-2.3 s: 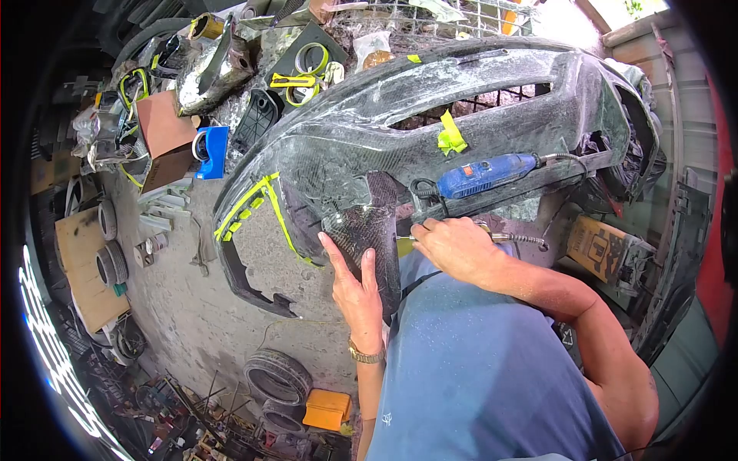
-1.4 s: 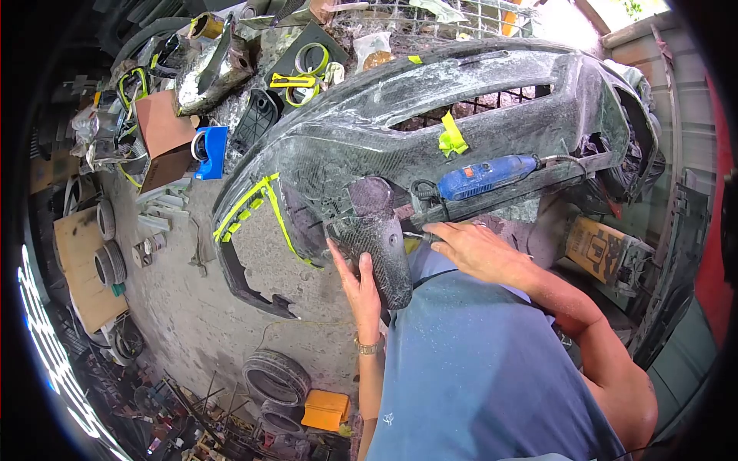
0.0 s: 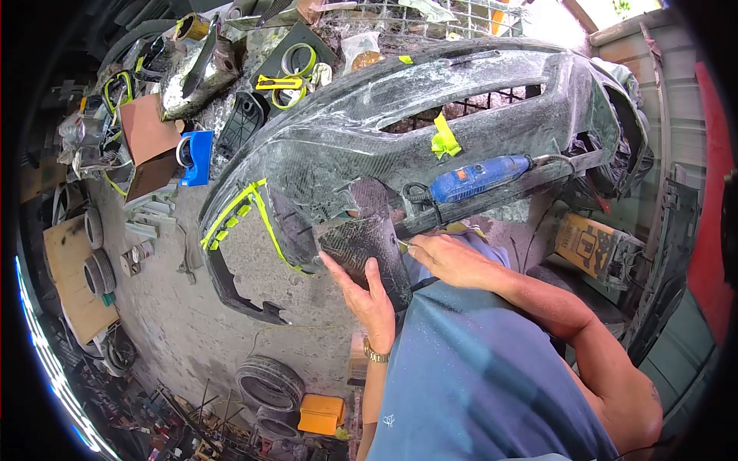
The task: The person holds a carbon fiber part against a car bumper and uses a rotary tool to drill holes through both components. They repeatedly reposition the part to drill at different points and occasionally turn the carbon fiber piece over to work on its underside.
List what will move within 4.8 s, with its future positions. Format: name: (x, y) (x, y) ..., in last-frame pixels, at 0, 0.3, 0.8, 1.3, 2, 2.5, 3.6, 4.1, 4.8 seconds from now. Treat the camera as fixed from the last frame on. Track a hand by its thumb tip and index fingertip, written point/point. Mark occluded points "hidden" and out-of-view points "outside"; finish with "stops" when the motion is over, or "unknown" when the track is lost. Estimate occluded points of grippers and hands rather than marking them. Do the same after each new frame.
carbon fiber cover piece: hidden (369, 240) (369, 240) (368, 239) (366, 239) (366, 240) (361, 244) (354, 244) (355, 247)
rotary tool flex-shaft handpiece: (442, 257) (441, 256) (443, 252) (446, 245) (446, 242) (446, 242) (451, 226) (443, 247) (464, 242)
right hand: (412, 250)/(416, 251) (412, 251)/(418, 252) (412, 251)/(421, 251) (414, 249)/(422, 242) (417, 249)/(421, 240) (414, 249)/(423, 241) (416, 234)/(417, 222) (424, 283)/(389, 259) (440, 256)/(442, 250)

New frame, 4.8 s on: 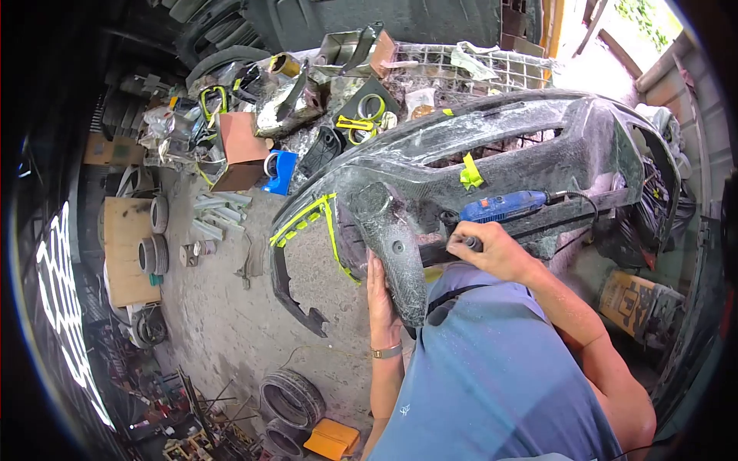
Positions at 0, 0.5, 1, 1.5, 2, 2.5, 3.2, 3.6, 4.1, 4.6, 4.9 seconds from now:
carbon fiber cover piece: (392, 245) (391, 261) (373, 262) (377, 244) (364, 225) (366, 209) (410, 240) (414, 247) (421, 245) (412, 233) (402, 232)
rotary tool flex-shaft handpiece: (470, 243) (475, 254) (442, 257) (432, 246) (428, 253) (433, 229) (470, 207) (487, 190) (507, 221) (449, 247) (444, 252)
left hand: (371, 260)/(382, 243) (375, 276)/(399, 265) (365, 277)/(386, 278) (355, 254)/(349, 239) (344, 235)/(334, 227) (326, 243)/(337, 217) (338, 230)/(372, 220) (349, 258)/(390, 242) (370, 260)/(408, 246) (359, 247)/(395, 234) (352, 250)/(383, 231)
right hand: (450, 251)/(454, 249) (454, 267)/(465, 261) (443, 269)/(437, 255) (425, 256)/(420, 237) (402, 260)/(408, 243) (406, 235)/(403, 223) (444, 203)/(433, 205) (459, 170)/(454, 176) (481, 213)/(480, 210) (442, 253)/(441, 244) (425, 256)/(419, 241)

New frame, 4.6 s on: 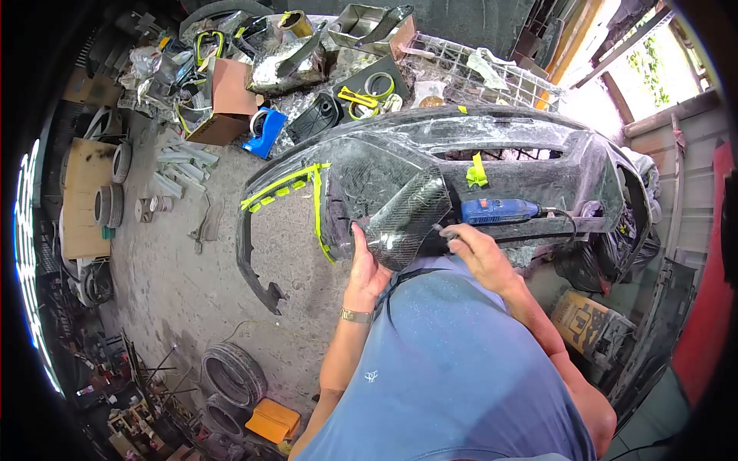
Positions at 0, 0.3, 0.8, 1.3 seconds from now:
carbon fiber cover piece: (409, 219) (404, 216) (427, 228) (406, 205)
rotary tool flex-shaft handpiece: (455, 240) (451, 244) (512, 203) (496, 197)
left hand: (352, 225)/(390, 217) (349, 226)/(382, 213) (412, 264)/(412, 263) (397, 235)/(400, 237)
right hand: (449, 245)/(447, 235) (432, 245)/(426, 229) (494, 192)/(478, 174) (476, 193)/(461, 180)

